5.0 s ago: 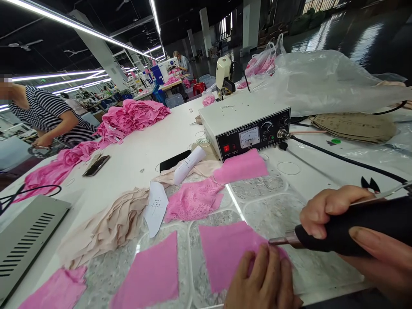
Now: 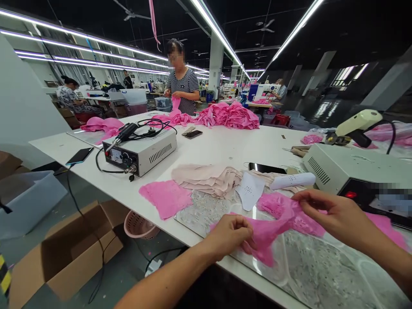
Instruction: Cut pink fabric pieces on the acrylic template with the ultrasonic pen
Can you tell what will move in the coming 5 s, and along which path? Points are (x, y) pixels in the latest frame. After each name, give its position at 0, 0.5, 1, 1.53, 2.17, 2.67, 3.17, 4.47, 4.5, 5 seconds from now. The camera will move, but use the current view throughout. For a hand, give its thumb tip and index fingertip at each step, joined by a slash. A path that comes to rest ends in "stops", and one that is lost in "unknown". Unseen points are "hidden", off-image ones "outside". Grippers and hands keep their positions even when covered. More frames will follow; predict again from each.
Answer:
layered pink fabric piece: (270, 228) (287, 229) (280, 228) (257, 234) (256, 231) (249, 236) (217, 208) (168, 191) stops
layered pink fabric piece: (222, 227) (222, 227) (222, 227) (222, 227) (222, 227) (217, 219) (212, 213) hidden hidden hidden
pink lace piece: (293, 215) (293, 215) (293, 215) (293, 215) (293, 215) (293, 215) hidden (297, 208) (298, 208) (302, 207)
left hand: (257, 240)/(255, 240) (295, 258)/(279, 259) (307, 268)/(297, 269) (222, 231)/(227, 230) (221, 222)/(223, 228) (217, 237)/(217, 235) (190, 184)/(194, 184) (273, 207)/(272, 199) (272, 205)/(273, 198) (284, 201)/(289, 203)
right hand: (302, 206)/(298, 205) (286, 194)/(280, 196) (268, 201)/(262, 204) (297, 256)/(290, 249) (287, 254)/(284, 256) unknown

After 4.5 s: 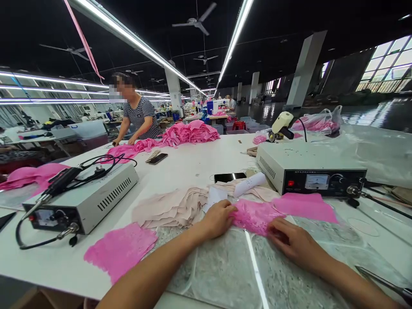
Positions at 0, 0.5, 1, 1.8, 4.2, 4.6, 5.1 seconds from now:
pink lace piece: (255, 216) (255, 216) (260, 219) (270, 245) (327, 274) stops
pink lace piece: hidden hidden hidden hidden (244, 227) (240, 265) (235, 271)
left hand: (238, 220)/(237, 211) (244, 212)/(249, 212) (261, 233)/(256, 219) (278, 283)/(283, 281) (236, 244)/(239, 246) (213, 271)/(215, 273) (212, 281)/(217, 273)
right hand: (269, 233)/(269, 235) (257, 221)/(253, 207) (267, 208)/(267, 209) (260, 237)/(268, 242) (245, 238)/(252, 238) (270, 271)/(253, 267) (293, 281)/(273, 272)

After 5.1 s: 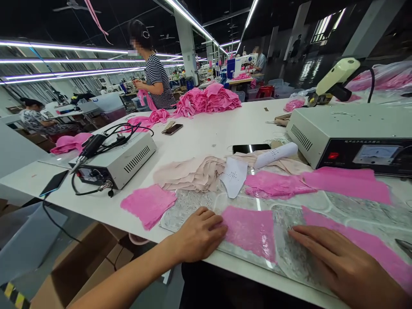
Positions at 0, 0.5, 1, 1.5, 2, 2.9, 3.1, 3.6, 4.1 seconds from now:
plain pink fabric piece: (346, 183) (346, 183) (345, 176) (337, 175) (249, 220) (242, 226) stops
plain pink fabric piece: hidden hidden hidden hidden (344, 180) (344, 180) (344, 180) (349, 175) (355, 202)
left hand: (226, 235)/(230, 230) (239, 213)/(246, 212) (307, 180)/(304, 172) (322, 171)/(319, 164) (223, 206)/(228, 210) (213, 216)/(226, 218) (246, 196)/(257, 199) (324, 178)/(323, 170) (344, 189)/(328, 183)

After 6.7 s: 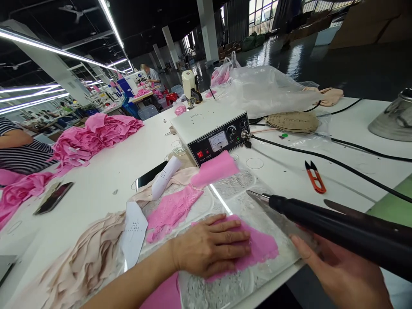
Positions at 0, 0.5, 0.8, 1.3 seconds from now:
left hand: (236, 268)/(251, 252) (243, 271)/(261, 253) (240, 272)/(256, 258) (242, 275)/(257, 261)
right hand: (293, 233)/(299, 213) (286, 272)/(275, 260) (289, 268)/(275, 259) (293, 264)/(277, 255)

